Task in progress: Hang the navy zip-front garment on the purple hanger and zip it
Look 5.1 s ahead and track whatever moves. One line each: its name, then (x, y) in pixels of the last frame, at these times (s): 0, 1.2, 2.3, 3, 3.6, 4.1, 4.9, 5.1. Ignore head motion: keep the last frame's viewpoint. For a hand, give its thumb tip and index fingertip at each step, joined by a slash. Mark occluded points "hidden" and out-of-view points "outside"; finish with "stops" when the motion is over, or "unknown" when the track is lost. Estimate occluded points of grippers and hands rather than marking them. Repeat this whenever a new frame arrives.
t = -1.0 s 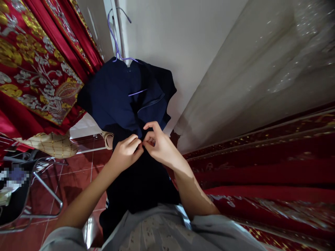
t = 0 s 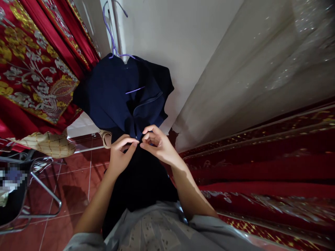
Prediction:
left hand: (137, 142)/(139, 144) (138, 145)/(139, 150) (134, 146)/(134, 150) (136, 143)/(136, 147) (136, 148)/(128, 142) (127, 148)/(119, 144) stops
right hand: (140, 145)/(144, 134) (143, 145)/(146, 134) (139, 148)/(145, 142) (139, 147)/(142, 143) (137, 144)/(139, 147) (127, 142)/(127, 142) (130, 144)/(128, 146) (129, 143)/(129, 145)

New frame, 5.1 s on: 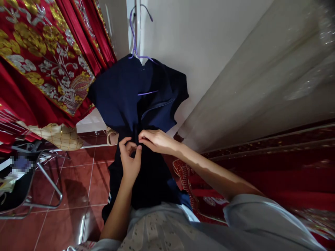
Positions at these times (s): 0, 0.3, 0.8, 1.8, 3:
navy zip-front garment: (137, 98) (135, 99) (138, 99) (137, 91) (147, 132)
left hand: (140, 146)/(131, 138) (145, 149)/(138, 141) (140, 119)/(140, 116) (115, 44)/(110, 50) (134, 132)/(125, 138)
right hand: (140, 141)/(140, 142) (142, 112)/(142, 114) (147, 79)/(150, 84) (139, 97)/(142, 102) (152, 123)/(146, 125)

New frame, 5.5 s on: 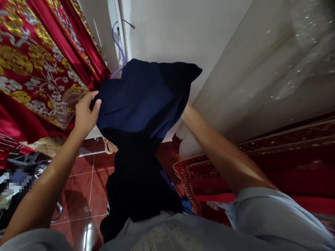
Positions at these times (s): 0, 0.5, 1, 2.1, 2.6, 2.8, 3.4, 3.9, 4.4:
navy zip-front garment: (141, 103) (139, 107) (126, 109) (130, 97) (129, 110) (123, 109) (125, 112) (124, 113) (123, 108)
purple wire hanger: (124, 66) (120, 64) (89, 77) (138, 29) (127, 66) stops
left hand: (101, 101)/(101, 95) (106, 87)/(109, 74) (102, 87)/(98, 77) (87, 114)/(97, 114) (113, 139)/(110, 137) (121, 142)/(117, 139) (130, 151)/(127, 146) (139, 156)/(135, 155) (132, 149)/(129, 142)

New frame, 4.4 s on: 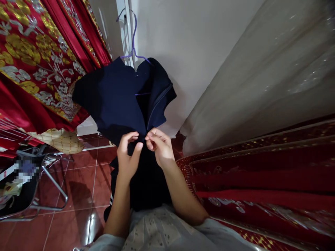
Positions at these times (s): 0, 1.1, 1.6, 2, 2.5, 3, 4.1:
navy zip-front garment: (128, 100) (132, 104) (139, 103) (133, 93) (149, 97) (155, 130) (141, 120)
left hand: (137, 142)/(134, 135) (152, 134)/(152, 138) (143, 56)/(137, 70) unknown
right hand: (148, 132)/(148, 140) (137, 51)/(141, 71) (143, 75)/(148, 88) (143, 112)/(150, 118) (129, 124)/(129, 111) (140, 139)/(158, 133) (147, 81)/(146, 94)

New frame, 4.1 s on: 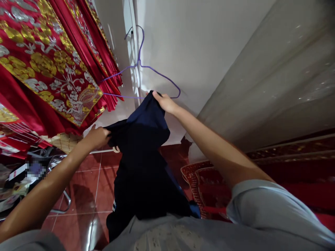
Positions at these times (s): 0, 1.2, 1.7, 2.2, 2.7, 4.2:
navy zip-front garment: (146, 125) (151, 104) (146, 110) (161, 108) (130, 132) (141, 110)
purple wire hanger: (139, 74) (139, 74) (141, 66) (143, 62) (116, 94) (137, 74)
left hand: (110, 136)/(109, 137) (116, 76)/(117, 76) (113, 78)/(115, 74) (127, 79)/(132, 71) (119, 98)/(124, 95) (151, 144)/(147, 149)
right hand: (152, 88)/(151, 100) (197, 65)/(194, 78) (176, 94)/(170, 94) (198, 66)/(199, 83) (149, 129)/(143, 124) (196, 90)/(211, 78)

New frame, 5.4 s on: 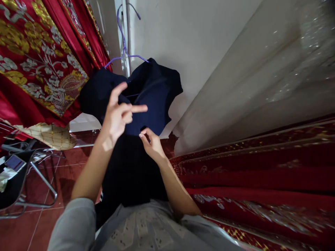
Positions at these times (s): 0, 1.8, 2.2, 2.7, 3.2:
navy zip-front garment: (137, 99) (130, 101) (111, 119) (123, 130) (131, 113)
left hand: (130, 102)/(124, 82) (114, 86)/(115, 82) (97, 112)/(92, 102) (95, 111)/(119, 104) (109, 125)/(104, 125)
right hand: (140, 135)/(141, 138) (164, 100)/(165, 101) (121, 116)/(123, 107) (115, 128)/(113, 129) (145, 80)/(142, 76)

